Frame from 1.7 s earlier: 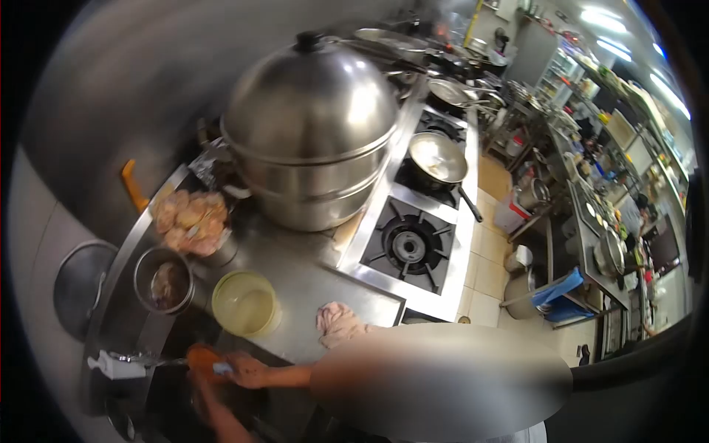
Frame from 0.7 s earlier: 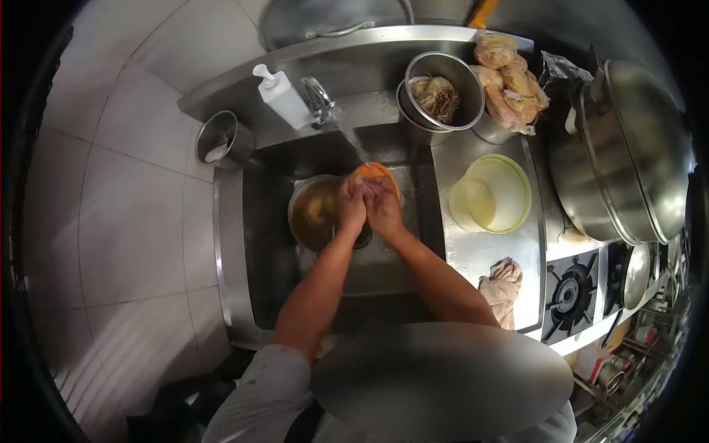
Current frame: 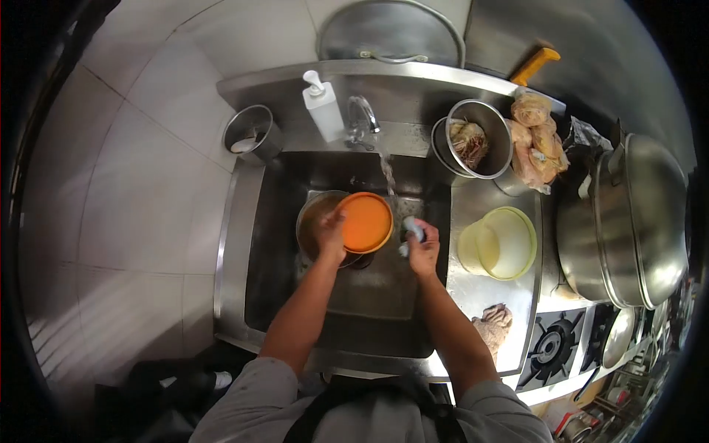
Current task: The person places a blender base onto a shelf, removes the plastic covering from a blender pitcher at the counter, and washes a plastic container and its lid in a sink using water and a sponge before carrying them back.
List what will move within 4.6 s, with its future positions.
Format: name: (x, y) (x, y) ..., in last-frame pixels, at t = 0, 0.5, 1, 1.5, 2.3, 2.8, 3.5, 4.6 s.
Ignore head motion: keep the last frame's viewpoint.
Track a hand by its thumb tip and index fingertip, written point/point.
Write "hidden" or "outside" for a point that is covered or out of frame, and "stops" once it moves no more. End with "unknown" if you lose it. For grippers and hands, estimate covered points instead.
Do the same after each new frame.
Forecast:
orange plastic lid: (363, 223) (325, 249) (339, 221) (396, 240) (532, 250) (523, 252) (489, 287) (490, 332)
translucent yellowish plastic container: (497, 244) (497, 244) (497, 244) (497, 244) (497, 244) (497, 244) (465, 284) (470, 367)
green and blue sponge: (411, 234) (368, 250) (247, 130) stops
left hand: (346, 208)/(344, 209) (319, 241)/(311, 244) (323, 220)/(319, 211) (350, 138)/(351, 147) (329, 142)/(330, 142) (334, 110)/(312, 94) (458, 278)/(457, 250) (424, 400)/(443, 349)
right hand: (405, 233)/(407, 219) (371, 237)/(364, 234) (359, 191)/(380, 182) (406, 237)/(406, 233) (529, 277)/(540, 267) (539, 263)/(550, 261) (513, 297)/(511, 295) (492, 348)/(474, 330)

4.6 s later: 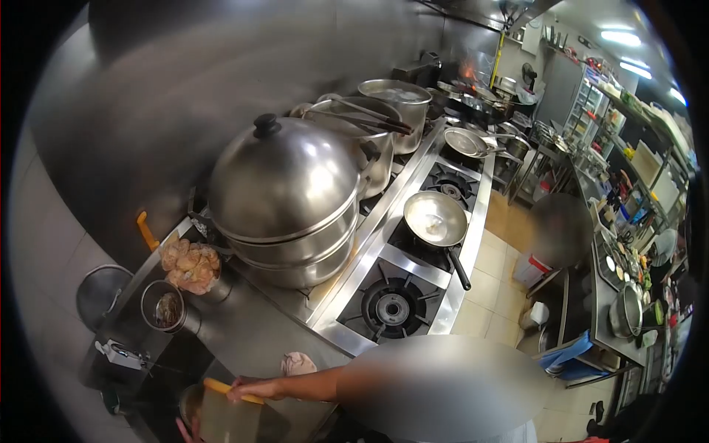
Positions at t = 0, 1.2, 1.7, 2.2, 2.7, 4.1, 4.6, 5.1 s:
orange plastic lid: (232, 391) (207, 414) (236, 407) (395, 352) (508, 300) (596, 317) (604, 366) (600, 381)
translucent yellowish plastic container: (228, 418) (208, 438) (202, 424) (347, 402) (480, 340) (610, 314) (601, 387) (608, 412)
left hand: outside/(184, 419) outside/(191, 429) (189, 434)/(163, 432) (343, 389)/(354, 376) (465, 304)/(466, 306) (600, 301)/(597, 307) (609, 361)/(607, 361) (605, 373)/(602, 373)
right hand: (230, 399)/(233, 397) (221, 432)/(185, 390) (256, 420)/(212, 383) (398, 325)/(376, 338) (518, 292)/(500, 289) (622, 320)/(616, 326) (603, 399)/(600, 401) (610, 414)/(606, 420)

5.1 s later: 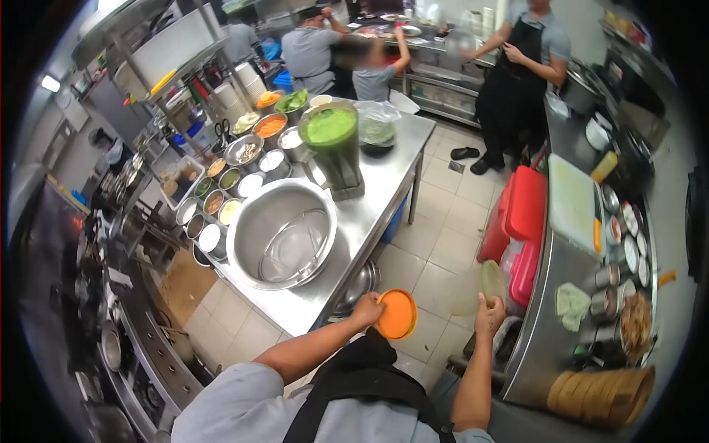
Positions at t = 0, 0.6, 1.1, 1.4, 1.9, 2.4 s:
orange plastic lid: (394, 313) (395, 249) (437, 180) (450, 170) (503, 137) (576, 180)
translucent yellowish plastic container: (474, 291) (409, 216) (428, 177) (440, 172) (508, 134) (583, 168)
left hand: (385, 300)/(383, 301) (367, 237)/(380, 238) (450, 190)/(434, 171) (426, 162)/(427, 166) (426, 165)/(428, 173) (414, 188)/(415, 194)
right hand: (480, 295)/(487, 300) (425, 246)/(431, 235) (460, 165)/(448, 171) (468, 164)/(459, 168) (521, 144)/(514, 142) (582, 188)/(577, 189)

